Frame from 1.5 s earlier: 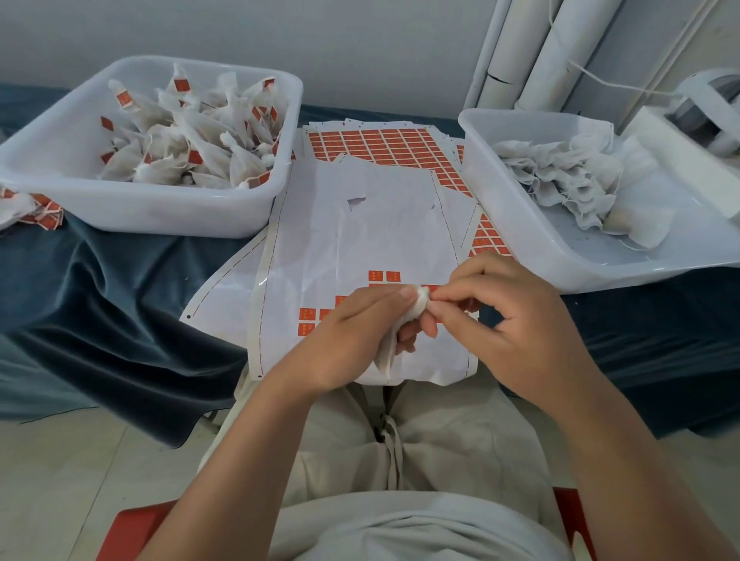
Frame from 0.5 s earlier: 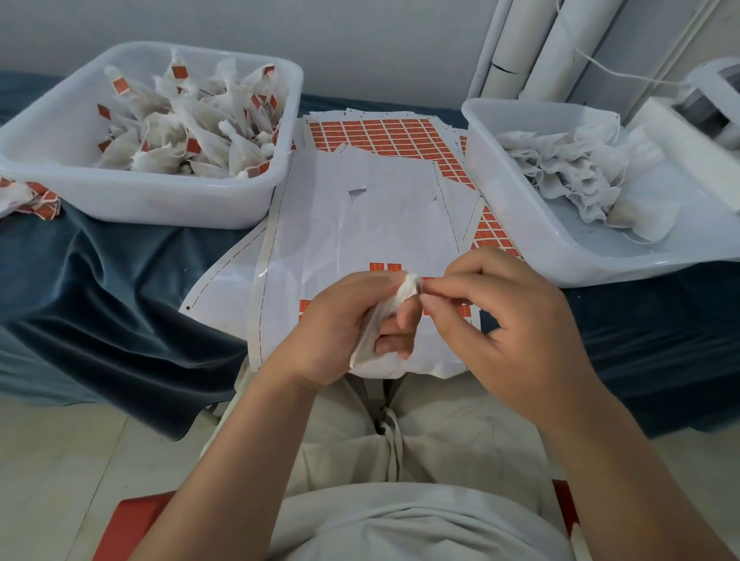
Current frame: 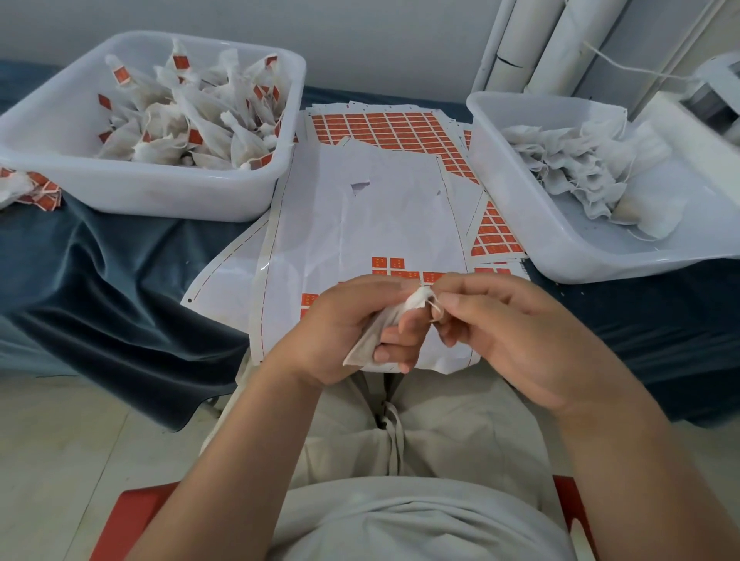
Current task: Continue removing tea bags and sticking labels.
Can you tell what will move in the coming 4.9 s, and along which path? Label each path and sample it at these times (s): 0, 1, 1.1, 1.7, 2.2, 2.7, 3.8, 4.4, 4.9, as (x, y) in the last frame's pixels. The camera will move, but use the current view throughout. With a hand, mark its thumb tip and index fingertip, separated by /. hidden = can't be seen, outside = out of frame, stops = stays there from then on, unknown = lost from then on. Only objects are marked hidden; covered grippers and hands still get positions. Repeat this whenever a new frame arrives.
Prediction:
white tea bag with string: (382, 329) (400, 316) (414, 294) (410, 304) (412, 306) (416, 317) (405, 389) (415, 379) (410, 377)
mostly used sheet of orange labels: (365, 252) (365, 252) (365, 252) (365, 252) (365, 252) (365, 252) (395, 241) (389, 246) (385, 243)
left hand: (418, 289)/(417, 330) (433, 265)/(434, 313) (454, 289)/(453, 316) (409, 244)/(420, 274) (412, 257)/(408, 279) (426, 278)/(425, 305) (399, 306)/(396, 296) (411, 298)/(404, 290) (377, 278)/(386, 289)
right hand: (441, 300)/(419, 319) (460, 284)/(459, 297) (454, 292)/(462, 309) (480, 294)/(476, 306) (478, 248)/(475, 251) (490, 258)/(488, 259) (410, 298)/(404, 308) (421, 287)/(417, 298) (411, 295)/(404, 301)

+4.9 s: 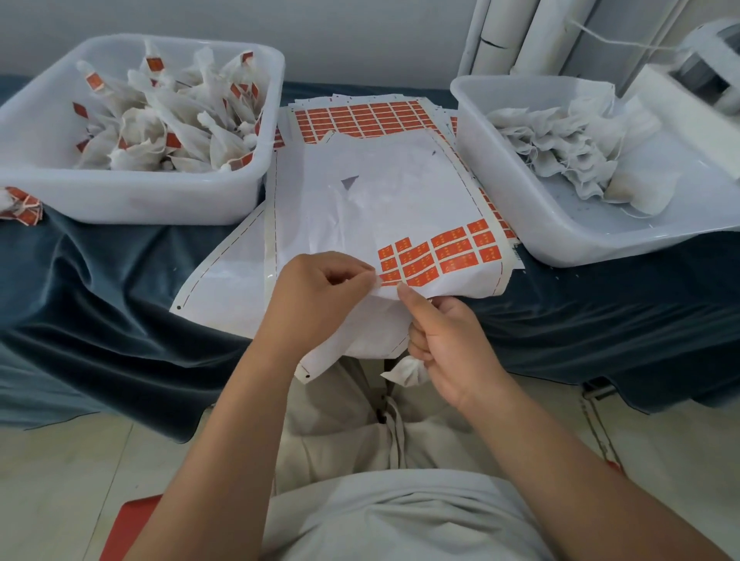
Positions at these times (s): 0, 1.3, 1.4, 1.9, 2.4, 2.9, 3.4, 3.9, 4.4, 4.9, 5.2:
white tea bag with string: (406, 371) (464, 358) (452, 366) (421, 336) (439, 349) (425, 353) (401, 351) (392, 353) (392, 351) (310, 238) (261, 169)
mostly used sheet of orange labels: (372, 237) (338, 249) stops
small orange sticker label: (376, 281) (395, 250) (385, 243) (415, 276) (446, 286) (449, 283) (435, 285) (427, 281) (418, 273) (417, 276) (271, 93)
left hand: (366, 273)/(376, 284) (370, 231)/(383, 234) (356, 229)/(371, 229) (397, 259)/(410, 276) (419, 268)/(437, 285) (417, 261)/(440, 282) (422, 259)/(429, 239) (414, 262)/(400, 224) (413, 259)/(423, 277) (406, 263)/(411, 274) (262, 89)/(266, 102)
right hand: (402, 288)/(395, 295) (423, 277)/(417, 302) (430, 281)/(418, 308) (424, 267)/(399, 264) (447, 250)/(419, 239) (460, 249)/(434, 254) (450, 247)/(423, 251) (438, 234)/(413, 247) (422, 265)/(419, 297) (421, 266)/(416, 299) (424, 267)/(409, 305)

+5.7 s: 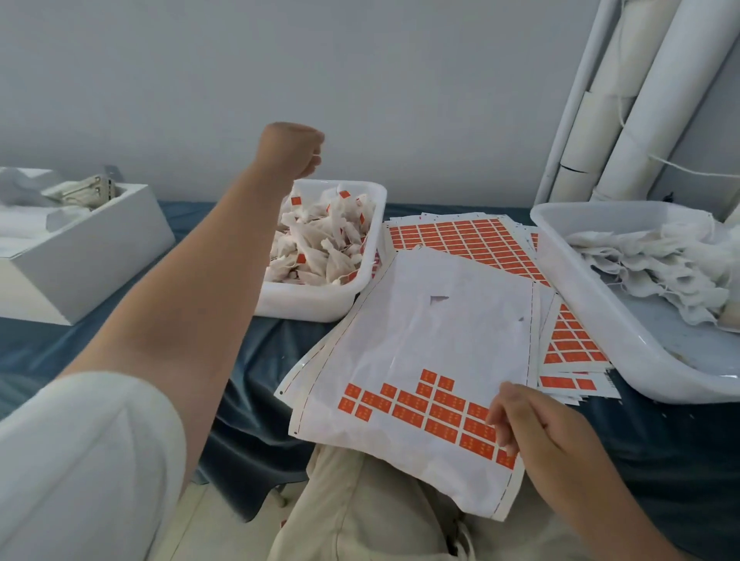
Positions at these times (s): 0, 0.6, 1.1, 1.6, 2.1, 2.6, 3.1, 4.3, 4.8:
white tea bag with string: (353, 249) (342, 212) stops
white tea bag with string: hidden hidden hidden (606, 255) (594, 260) (488, 414) (487, 423) (504, 425) (494, 432)
small orange sticker label: (364, 213) (347, 195) stops
left hand: (319, 143)/(323, 144) (464, 350)/(443, 392) (487, 384)/(471, 421) (491, 386)/(472, 426) (500, 389)/(497, 396) (493, 378)/(490, 422) (524, 402)/(522, 422) (527, 417)/(536, 431) (511, 391)/(528, 391)
right hand: (511, 398)/(496, 431) (660, 304)/(657, 318) (610, 283)/(602, 283) (623, 263)/(622, 270) (614, 249)/(604, 224) (506, 377)/(500, 361) (538, 413)/(563, 443) (530, 381)/(515, 396) (513, 389)/(496, 398)

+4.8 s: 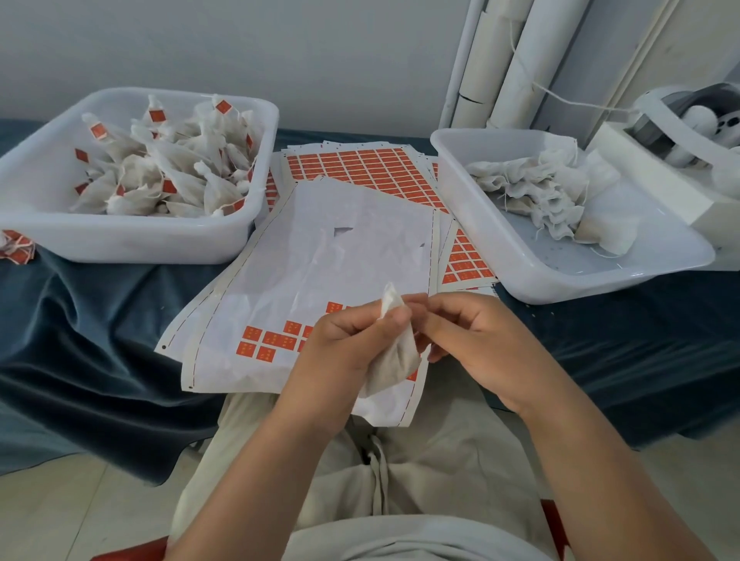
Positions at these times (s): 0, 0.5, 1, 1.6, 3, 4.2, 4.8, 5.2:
white tea bag with string: (393, 347) (398, 325) (402, 382) (373, 359) (378, 361) hidden (387, 339) (381, 337)
left hand: (407, 305)/(423, 305) (402, 322)/(379, 365) (415, 368)/(386, 390) (369, 340)/(373, 366) (390, 315)/(384, 330) (410, 314)/(383, 360) (396, 293)/(406, 318) (378, 295)/(384, 292)
right hand: (409, 304)/(395, 316) (411, 346)/(423, 361) (402, 338)/(412, 345) (411, 327)/(407, 327) (413, 310)/(410, 311) (431, 334)/(429, 352) (434, 315)/(442, 326) (433, 296)/(433, 301)

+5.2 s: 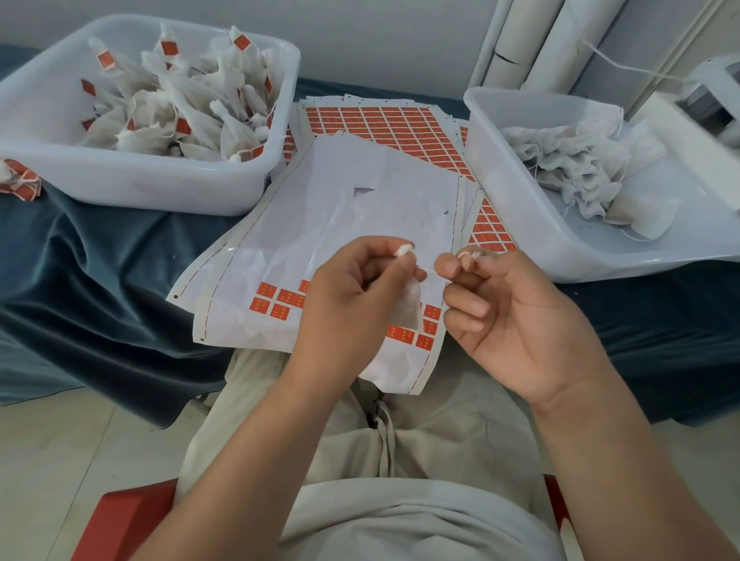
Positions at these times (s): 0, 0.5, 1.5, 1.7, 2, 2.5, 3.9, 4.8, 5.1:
white tea bag with string: (407, 301) (416, 311) (484, 370) (482, 341) (460, 338) (469, 341) (464, 345) (455, 373) (486, 369)
mostly used sheet of orange labels: (339, 252) (339, 252) (342, 237) (340, 236) (341, 241) (344, 248) (343, 250) (363, 252) (363, 252)
small orange sticker label: hidden hidden hidden hidden hidden hidden (422, 288) (416, 275) (409, 274)
left hand: (406, 256)/(412, 254) (422, 265)/(425, 281) (398, 319)/(400, 281) (393, 298)/(390, 279) (434, 296)/(423, 254) (438, 295)/(430, 296) (415, 281)/(412, 287) (403, 252)/(420, 255) (397, 252)/(415, 256)
right hand: (469, 261)/(470, 265) (477, 258)/(479, 266) (445, 310)/(430, 307) (443, 282)/(444, 290) (439, 285)/(430, 291) (443, 286)/(439, 303) (439, 281)/(435, 306) (423, 286)/(409, 290) (436, 281)/(423, 296)

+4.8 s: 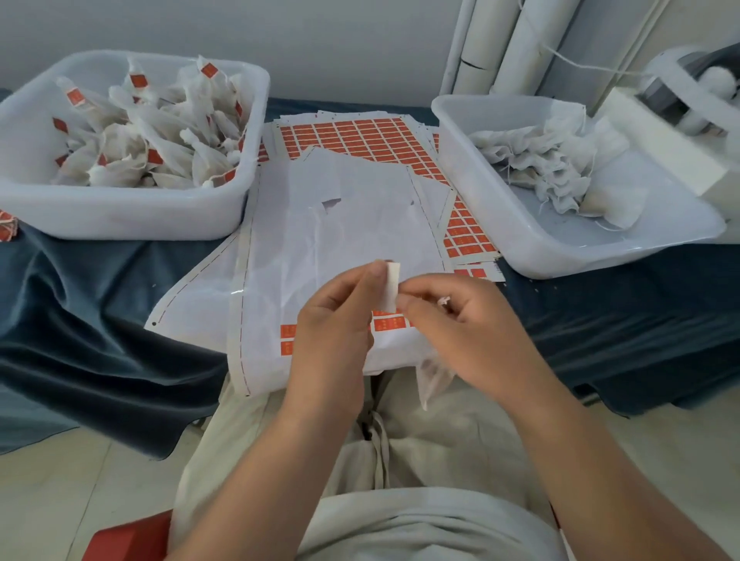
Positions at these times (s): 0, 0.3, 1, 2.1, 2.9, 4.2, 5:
white tea bag with string: (432, 379) (463, 372) (465, 366) (408, 362) (418, 325) (360, 371) (366, 356)
small orange sticker label: (390, 286) (383, 285) (387, 270) (420, 301) (430, 308) (421, 320) (397, 297)
left hand: (375, 264)/(392, 265) (369, 265)/(387, 267) (367, 262)/(379, 273) (414, 291)/(435, 300) (413, 290)/(427, 327) (412, 299)/(411, 324) (389, 278)/(401, 295)
right hand: (396, 296)/(382, 301) (408, 290)/(398, 305) (416, 292)/(421, 319) (420, 267)/(388, 255) (431, 276)/(448, 321) (421, 275)/(426, 316) (402, 291)/(393, 316)

